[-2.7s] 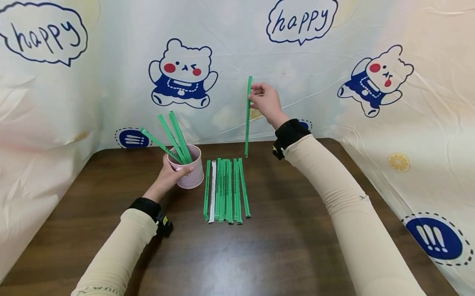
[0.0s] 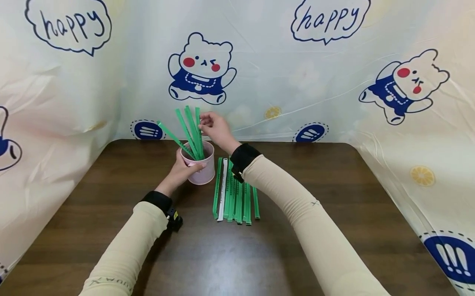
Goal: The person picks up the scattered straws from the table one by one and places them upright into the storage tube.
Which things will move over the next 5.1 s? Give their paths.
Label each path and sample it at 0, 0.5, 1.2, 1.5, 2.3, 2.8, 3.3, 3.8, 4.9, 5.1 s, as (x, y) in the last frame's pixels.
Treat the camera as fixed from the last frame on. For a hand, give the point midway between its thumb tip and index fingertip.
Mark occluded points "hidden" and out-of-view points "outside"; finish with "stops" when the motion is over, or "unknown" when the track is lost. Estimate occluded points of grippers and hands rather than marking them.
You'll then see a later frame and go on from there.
green wrapped straw: (255, 192) (255, 192) (255, 192) (255, 192) (258, 188) (260, 181) (266, 160) (271, 139) (256, 95) (245, 92)
right hand: (192, 122) (199, 123) (239, 133) (249, 154) (248, 165) (251, 157) (261, 133) (267, 111) (250, 63) (240, 60)

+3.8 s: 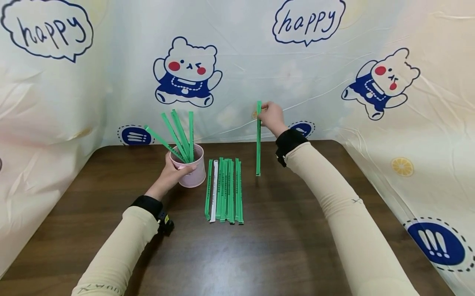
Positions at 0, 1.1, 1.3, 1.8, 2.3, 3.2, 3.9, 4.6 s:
green wrapped straw: (258, 139) (241, 96) (231, 93) (201, 102) (189, 122) (193, 139) (199, 135) (199, 135)
right hand: (254, 111) (235, 66) (224, 63) (192, 71) (180, 94) (180, 126) (203, 117) (234, 151)

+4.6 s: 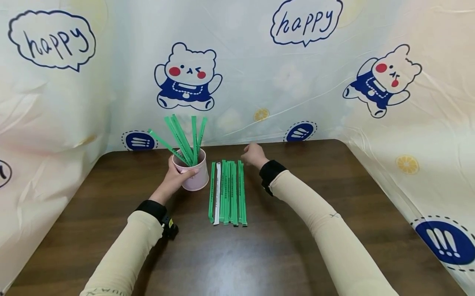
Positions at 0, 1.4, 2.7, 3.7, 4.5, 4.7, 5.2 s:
green wrapped straw: (242, 193) (243, 192) (240, 115) (196, 107) (183, 133) (183, 139) (184, 143)
right hand: (236, 153) (238, 167) (234, 80) (188, 72) (172, 112) (173, 121) (173, 129)

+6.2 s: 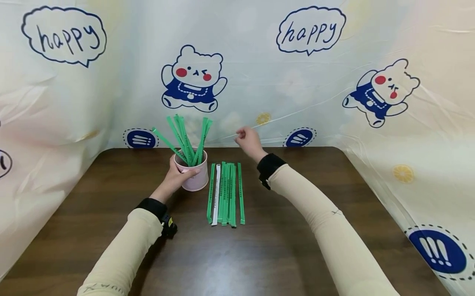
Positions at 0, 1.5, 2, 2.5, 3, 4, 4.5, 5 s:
green wrapped straw: (241, 193) (247, 184) (252, 148) (252, 126) (245, 104) (195, 117) (192, 136) (192, 142)
right hand: (228, 136) (236, 161) (246, 122) (248, 98) (242, 77) (187, 91) (184, 119) (185, 131)

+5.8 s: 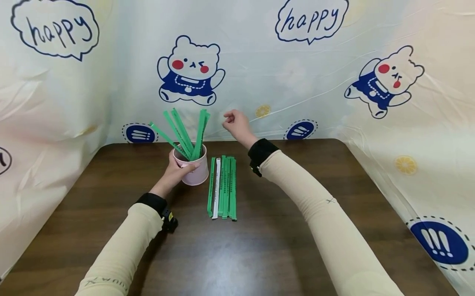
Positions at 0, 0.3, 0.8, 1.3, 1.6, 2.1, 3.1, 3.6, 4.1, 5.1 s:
green wrapped straw: (233, 189) (233, 189) (233, 189) (239, 191) (240, 190) (244, 170) (243, 111) (219, 103) (193, 112) (190, 136)
right hand: (217, 120) (229, 141) (230, 167) (228, 168) (228, 166) (235, 142) (240, 80) (216, 69) (187, 81) (184, 120)

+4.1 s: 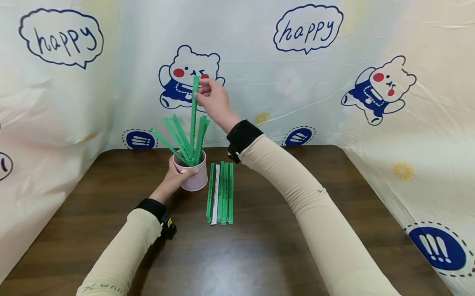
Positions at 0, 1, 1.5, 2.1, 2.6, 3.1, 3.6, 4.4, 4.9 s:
green wrapped straw: (194, 118) (191, 141) (190, 142) (195, 142) stops
green wrapped straw: (231, 193) (231, 193) (231, 193) (231, 193) (231, 193) (234, 193) (240, 186) (246, 145) (239, 110)
right hand: (189, 88) (184, 125) (186, 127) (221, 143) (225, 170) (224, 170) (228, 163) (240, 119) (233, 82)

